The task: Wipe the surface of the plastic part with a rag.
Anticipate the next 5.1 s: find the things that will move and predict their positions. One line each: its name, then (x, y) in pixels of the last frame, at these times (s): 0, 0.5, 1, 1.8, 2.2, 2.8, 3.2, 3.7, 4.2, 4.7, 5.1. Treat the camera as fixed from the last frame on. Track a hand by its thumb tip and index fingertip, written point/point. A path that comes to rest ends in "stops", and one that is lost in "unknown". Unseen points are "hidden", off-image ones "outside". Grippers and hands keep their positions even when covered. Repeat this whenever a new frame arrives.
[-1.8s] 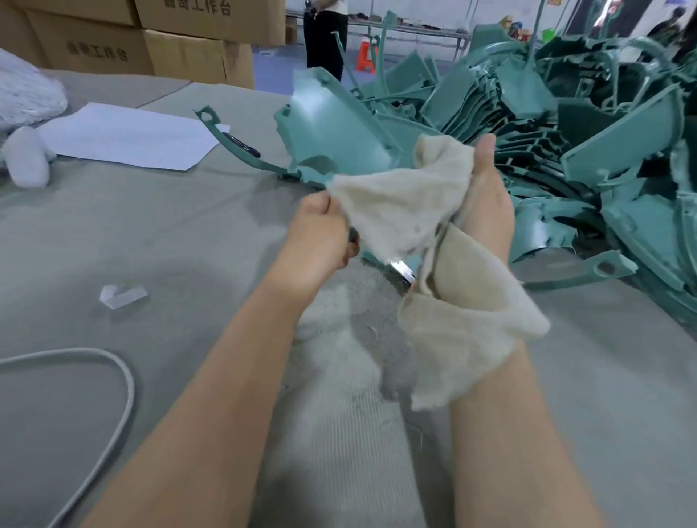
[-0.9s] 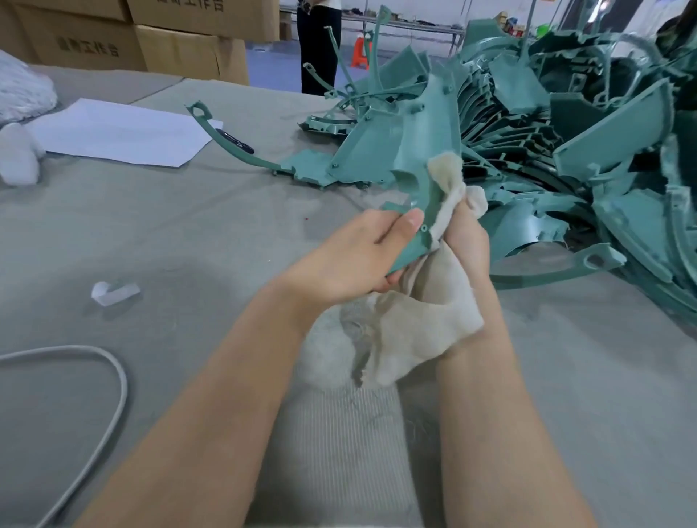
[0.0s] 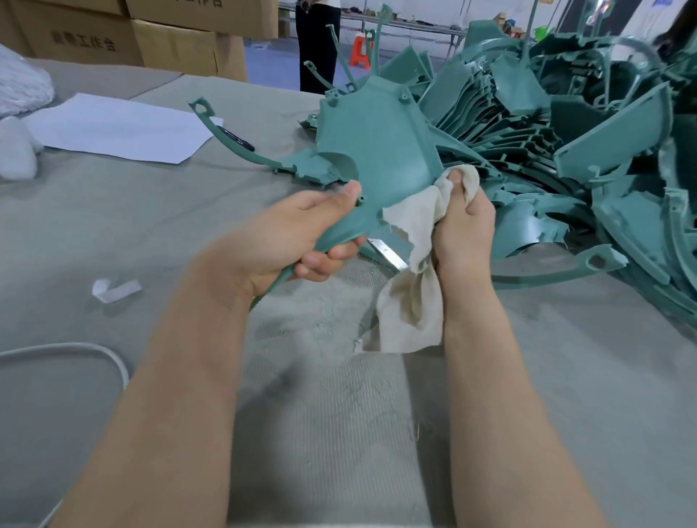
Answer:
teal plastic part with curved arm: (379, 150) (241, 82) (134, 159) (116, 187) (98, 187) (122, 61) (207, 60) (212, 107) (360, 164) (357, 170) (310, 152)
off-white cloth rag: (417, 261) (307, 214) (317, 255) (379, 270) (354, 293) (361, 322) (391, 291) (408, 284) (386, 153) (316, 211) (301, 328)
left hand: (361, 183)/(358, 244) (296, 142)/(316, 144) (253, 135)/(253, 147) (178, 138)/(170, 147) (158, 130)/(155, 141) (229, 117)/(213, 107) (238, 125)/(253, 124) (212, 141)/(226, 133) (342, 169)/(373, 175) (326, 180)/(340, 200) (292, 167)/(306, 156)
right hand: (454, 174)/(441, 199) (308, 177)/(288, 180) (296, 224)/(292, 234) (377, 195)/(366, 217) (330, 190)/(307, 200) (332, 220)/(331, 248) (406, 188)/(391, 201) (387, 192)/(379, 206) (389, 151)/(402, 109) (309, 227)/(325, 262) (300, 299)/(342, 325)

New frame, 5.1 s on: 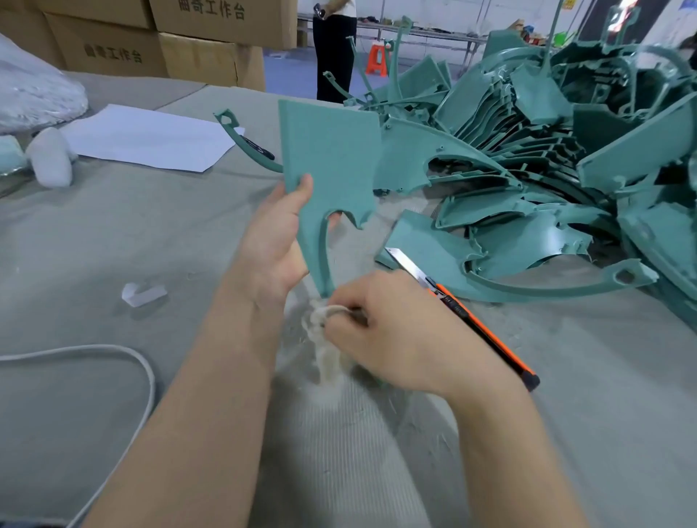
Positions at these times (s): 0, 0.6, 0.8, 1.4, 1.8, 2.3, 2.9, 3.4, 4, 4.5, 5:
teal plastic part with curved arm: (332, 163) (351, 183) (399, 187) (370, 186) (376, 196) (366, 158) (375, 148) (355, 146) (379, 164) (358, 198) (357, 196)
off-white cloth rag: (323, 337) (358, 216) (344, 208) (382, 260) (397, 264) (357, 270) (390, 271) (377, 258) (396, 258) (406, 267) (435, 255)
left hand: (315, 178)/(328, 167) (336, 175)/(361, 177) (329, 182)/(347, 188) (383, 196)/(366, 234) (356, 183)/(359, 214) (333, 177)/(350, 179) (325, 148)/(345, 143) (315, 159)/(333, 160) (353, 170)/(360, 186) (366, 208)/(371, 201) (351, 199)/(358, 182)
right hand: (322, 309)/(364, 336) (374, 185)/(371, 157) (344, 176)/(345, 140) (431, 117)/(408, 173) (470, 173)/(447, 211) (367, 194)/(368, 190) (424, 213)/(428, 217) (375, 189)/(378, 175) (420, 182)/(404, 207) (417, 184)/(425, 230) (469, 180)/(475, 170)

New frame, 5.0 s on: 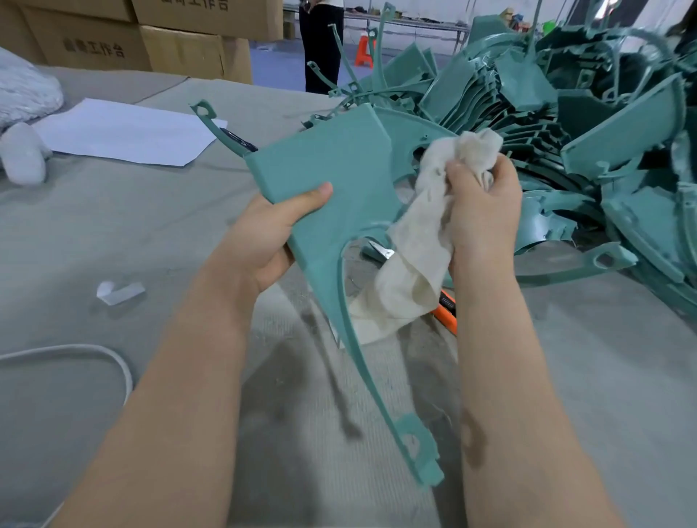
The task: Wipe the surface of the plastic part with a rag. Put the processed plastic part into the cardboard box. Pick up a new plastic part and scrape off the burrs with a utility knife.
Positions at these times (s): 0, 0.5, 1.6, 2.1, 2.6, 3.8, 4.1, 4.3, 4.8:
teal plastic part with curved arm: (335, 185) (332, 186) (12, 108) hidden hidden hidden hidden hidden hidden
off-white cloth rag: (419, 245) (389, 262) (387, 296) stops
teal plastic part with curved arm: (408, 136) (408, 136) (408, 136) (408, 136) (408, 136) (408, 136) (408, 136) (408, 136) (359, 81)
left hand: (330, 188)/(337, 171) (339, 194)/(343, 168) (21, 116)/outside unknown
right hand: (450, 166)/(456, 156) (382, 179)/(395, 187) (278, 198)/(252, 168) unknown

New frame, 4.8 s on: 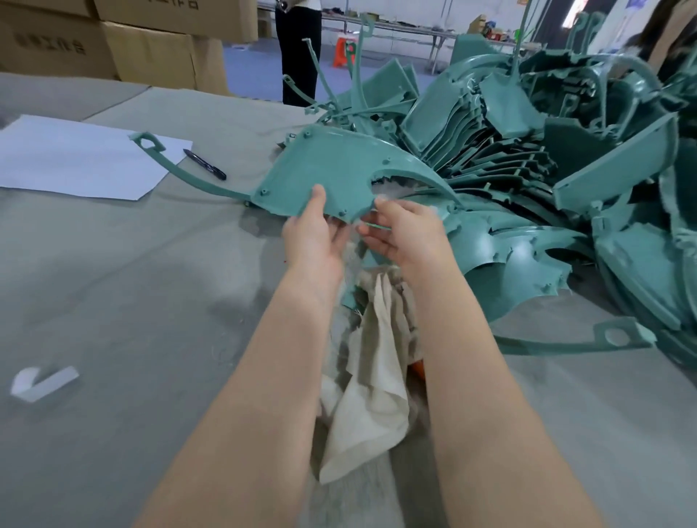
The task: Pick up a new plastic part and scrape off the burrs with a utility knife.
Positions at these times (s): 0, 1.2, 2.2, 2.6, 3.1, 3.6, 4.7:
off-white cloth rag: (370, 370) (368, 430) (339, 477) stops
teal plastic part with curved arm: (327, 172) (472, 190) (338, 196) (276, 189) (273, 173) (325, 197) (376, 256)
orange utility knife: (418, 368) (418, 368) (418, 368) (418, 368) (445, 379) (432, 323) (468, 260)
left hand: (321, 185)/(325, 185) (421, 333)/(401, 327) (345, 222)/(325, 223) (250, 236)/(272, 253) (243, 231)/(253, 248) (271, 242)/(299, 243) (280, 254)/(326, 285)
right hand: (378, 202)/(376, 203) (464, 249)/(438, 267) (344, 253)/(356, 281) (333, 326)/(355, 334) (394, 295)/(400, 321) (402, 267)/(422, 299) (426, 252)/(446, 251)

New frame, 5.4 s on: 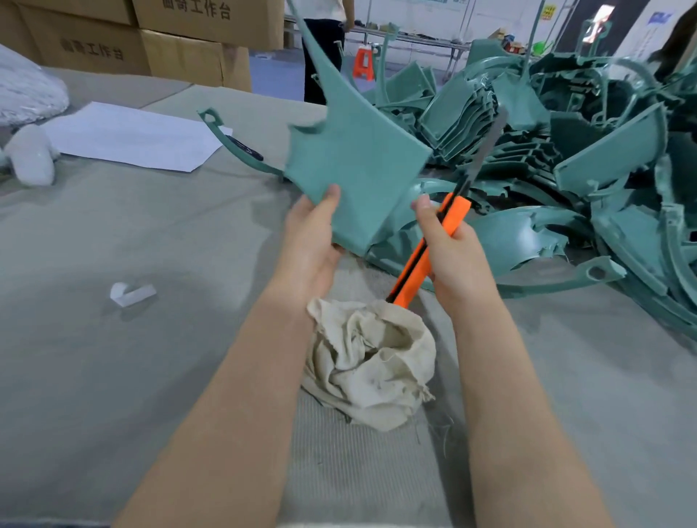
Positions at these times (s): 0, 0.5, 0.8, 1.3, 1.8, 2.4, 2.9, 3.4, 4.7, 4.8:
teal plastic part with curved arm: (354, 163) (330, 180) (337, 185) (421, 204) (352, 181) (315, 175) (384, 222) (425, 209) (363, 191) (355, 189)
orange utility knife: (444, 223) (440, 253) (444, 249) (437, 256) (443, 254) (445, 240) (461, 249) (406, 265) (379, 239) (371, 233)
left hand: (337, 187)/(344, 175) (310, 184)/(313, 180) (315, 189)/(318, 186) (383, 219)/(400, 218) (331, 186)/(344, 176) (300, 184)/(308, 178) (345, 208)/(354, 208) (387, 216)/(419, 222) (355, 205)/(374, 203) (344, 203)/(365, 200)
right hand: (420, 195)/(413, 223) (414, 219)/(420, 250) (423, 213)/(413, 228) (434, 215)/(412, 223) (439, 226)/(427, 238) (424, 220)/(438, 194) (452, 203)/(445, 230) (426, 204)/(400, 220) (428, 212)/(423, 209) (444, 222)/(437, 219)

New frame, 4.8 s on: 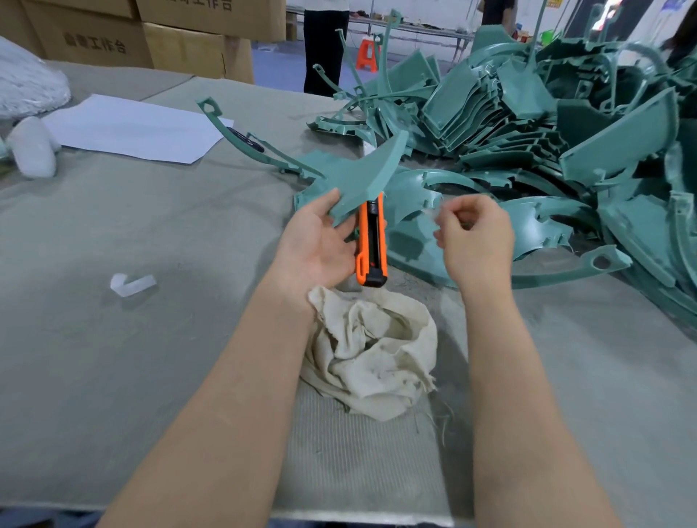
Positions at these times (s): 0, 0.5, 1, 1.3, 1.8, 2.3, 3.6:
teal plastic part with curved arm: (355, 179) (356, 174) (386, 213) (395, 184) (337, 189) (341, 202) (336, 190)
orange utility knife: (370, 223) (367, 225) (482, 220) (470, 217) (476, 203) (490, 196) (386, 219)
left hand: (344, 193)/(366, 190) (345, 187)/(371, 186) (349, 209)/(371, 203) (300, 137)/(376, 169) (300, 199)/(313, 197) (296, 212)/(307, 211) (302, 204)/(317, 204)
right hand: (446, 212)/(438, 209) (429, 225)/(412, 217) (474, 177)/(451, 206) (435, 198)/(437, 203) (482, 173)/(464, 209) (500, 169)/(488, 226) (382, 203)/(404, 252)

